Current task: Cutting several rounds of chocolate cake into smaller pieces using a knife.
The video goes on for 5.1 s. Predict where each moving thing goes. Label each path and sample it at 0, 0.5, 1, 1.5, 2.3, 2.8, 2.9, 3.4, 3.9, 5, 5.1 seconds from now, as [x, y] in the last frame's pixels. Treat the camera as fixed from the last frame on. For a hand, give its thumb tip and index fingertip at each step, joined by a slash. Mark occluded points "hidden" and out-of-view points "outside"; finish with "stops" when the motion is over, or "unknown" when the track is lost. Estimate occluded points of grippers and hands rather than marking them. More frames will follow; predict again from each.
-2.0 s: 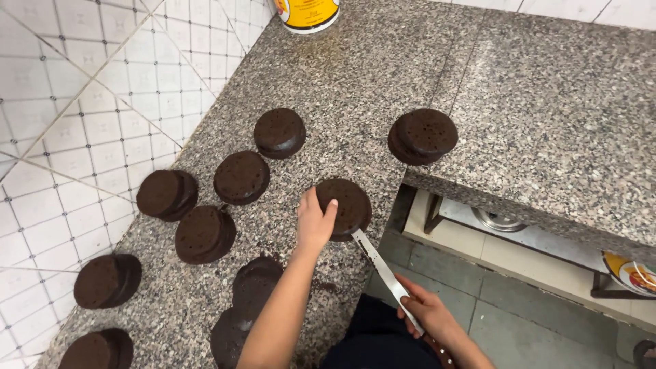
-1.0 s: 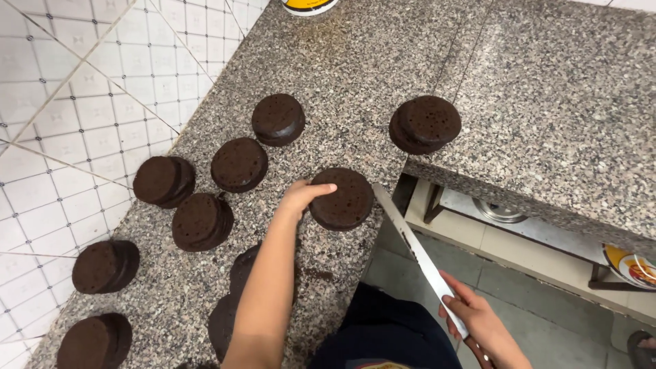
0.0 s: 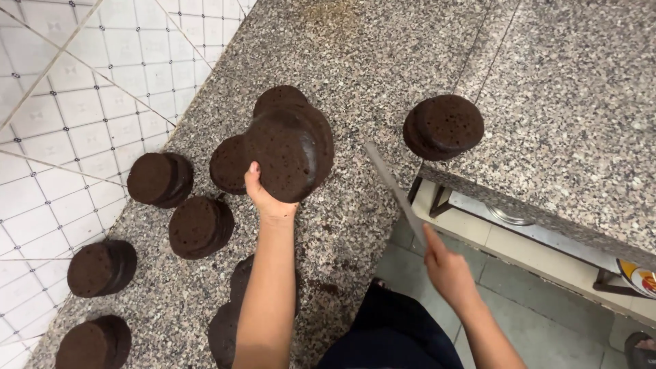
long serrated knife: [409, 212] [369, 258] [374, 239] [345, 260] [354, 282] [356, 297] [351, 302] [322, 304] [317, 303] [329, 311] [333, 306]
layered round chocolate cake: [288, 152] [343, 122] [346, 117] stops
pile of chocolate cake trimmings: [242, 279] [242, 279] [242, 279] [242, 279] [242, 279] [277, 267] [275, 270] [259, 293] [268, 290] [286, 320] [293, 308]
stack of dark domed cake tops: [221, 333] [221, 333] [221, 333] [221, 333] [221, 333] [241, 359] [241, 358] [235, 355] [230, 360] stops
left hand: [256, 165]/[270, 141] [310, 124]/[320, 113] [293, 113]/[273, 96] [184, 299]/[187, 290] [271, 298]/[244, 282] outside outside outside [255, 295]/[223, 286] [287, 323]/[268, 310] [289, 317]/[273, 305]
right hand: [424, 252]/[421, 226] [392, 279]/[378, 255] [410, 278]/[399, 253] [383, 286]/[364, 268] [390, 317]/[378, 285] [376, 316]/[366, 292] [368, 321]/[356, 296] [370, 324]/[343, 307] [356, 348]/[338, 316] [361, 327]/[371, 346] [364, 323]/[378, 343]

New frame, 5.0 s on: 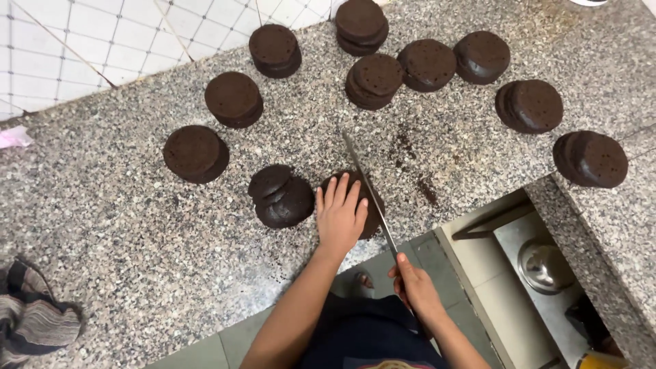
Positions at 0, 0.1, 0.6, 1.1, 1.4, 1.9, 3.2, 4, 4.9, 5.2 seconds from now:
long serrated knife: [384, 227] [384, 228] [377, 226] [378, 208] [379, 224] [377, 216] [380, 226] [368, 220] [377, 202] [369, 216]
left hand: [365, 202]/[357, 182] [363, 201]/[356, 184] [363, 202]/[358, 184] [358, 200]/[348, 181] [358, 201]/[344, 181] [361, 201]/[349, 182] [360, 204]/[346, 185] [360, 204]/[346, 186] [356, 201]/[343, 182] [354, 202]/[340, 185]
right hand: [404, 256]/[391, 277] [402, 257]/[393, 281] [391, 251]/[392, 273] [400, 241]/[395, 269] [397, 258]/[395, 283] [389, 246]/[384, 265] [404, 263]/[399, 289] [389, 256]/[388, 275] [399, 237]/[391, 269] [395, 250]/[392, 279]

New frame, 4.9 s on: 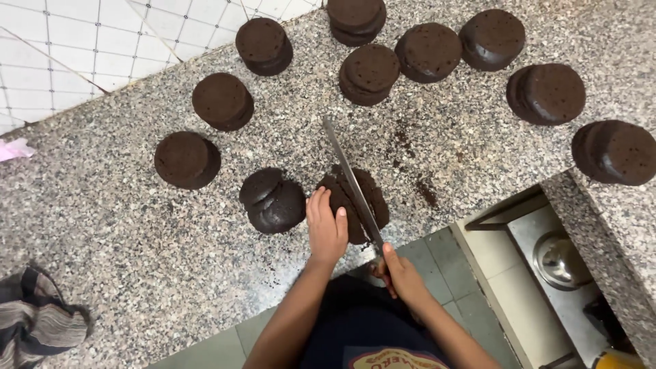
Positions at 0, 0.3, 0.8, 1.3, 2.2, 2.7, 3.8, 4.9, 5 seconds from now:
long serrated knife: [365, 208] [359, 222] [360, 226] [358, 225] [362, 216] [358, 225] [363, 235] [354, 225] [355, 227]
left hand: [342, 210]/[327, 191] [340, 210]/[325, 193] [340, 212]/[325, 197] [344, 212]/[329, 195] [337, 212]/[325, 198] [337, 216]/[321, 200] [344, 218]/[328, 204] stops
right hand: [388, 245]/[383, 278] [386, 257]/[385, 287] [381, 266]/[386, 293] [374, 256]/[379, 277] [391, 251]/[389, 281] [382, 260]/[385, 280] [382, 265]/[387, 280] [379, 259]/[384, 285] [379, 260]/[383, 281]

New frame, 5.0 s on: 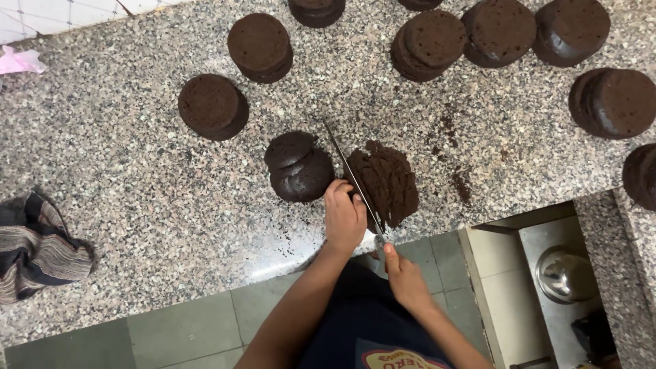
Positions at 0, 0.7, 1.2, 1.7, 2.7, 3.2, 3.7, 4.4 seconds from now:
long serrated knife: [369, 209] [367, 213] [369, 217] [385, 188] [427, 224] [401, 202] [402, 195] [393, 205]
pile of chocolate cake trimmings: [382, 186] [382, 186] [382, 186] [380, 186] [354, 180] [373, 177] [382, 179] [382, 179]
left hand: [357, 197]/[349, 185] [358, 200]/[350, 188] [358, 197]/[350, 186] [352, 218]/[353, 173] [317, 194]/[370, 173] [372, 208]/[367, 151] [377, 215]/[364, 159] [382, 212]/[367, 166]
right hand: [389, 247]/[388, 268] [385, 248]/[385, 259] [389, 248]/[392, 264] [408, 237]/[403, 264] [430, 276]/[408, 294] [414, 239]/[401, 262] [416, 217]/[408, 248] [405, 236]/[401, 249]

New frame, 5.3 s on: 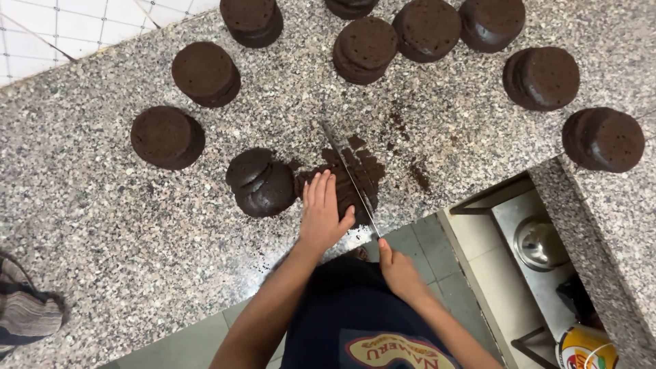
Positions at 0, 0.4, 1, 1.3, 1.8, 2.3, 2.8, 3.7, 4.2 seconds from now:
right hand: [383, 242]/[381, 259] [379, 228]/[383, 251] [383, 243]/[384, 259] [376, 235]/[377, 249] [381, 241]/[386, 261] [383, 238]/[384, 269] [382, 248]/[383, 264] [376, 234]/[379, 260] [378, 243]/[379, 259]

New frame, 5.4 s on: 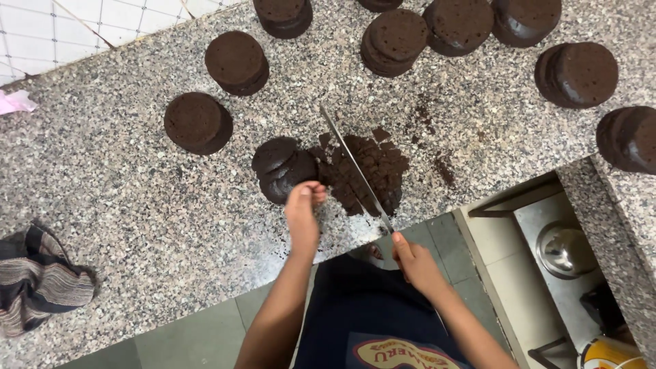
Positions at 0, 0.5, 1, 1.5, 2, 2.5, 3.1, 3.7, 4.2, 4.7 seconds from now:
long serrated knife: [372, 197] [355, 210] [351, 208] [351, 215] [352, 205] [347, 193] [372, 180] [350, 202] [375, 184] [330, 203]
stack of dark domed cake tops: [284, 169] [284, 169] [284, 169] [284, 169] [284, 169] [276, 164] [274, 163] [270, 167] [278, 166] [268, 173]
left hand: [308, 187]/[322, 185] [327, 197]/[323, 180] [345, 209]/[326, 185] [361, 214]/[327, 185] [344, 207]/[329, 183] [281, 136]/[255, 119] [266, 151]/[245, 124] [285, 154]/[249, 126] [284, 187]/[289, 140] [267, 160]/[268, 135]
right hand: [398, 234]/[398, 263] [383, 244]/[384, 266] [371, 238]/[371, 249] [372, 245]/[373, 248] [371, 232]/[373, 258] [359, 207]/[363, 220] [393, 219]/[382, 233] [376, 237]/[367, 248] [387, 226]/[376, 235] [333, 257]/[330, 249]

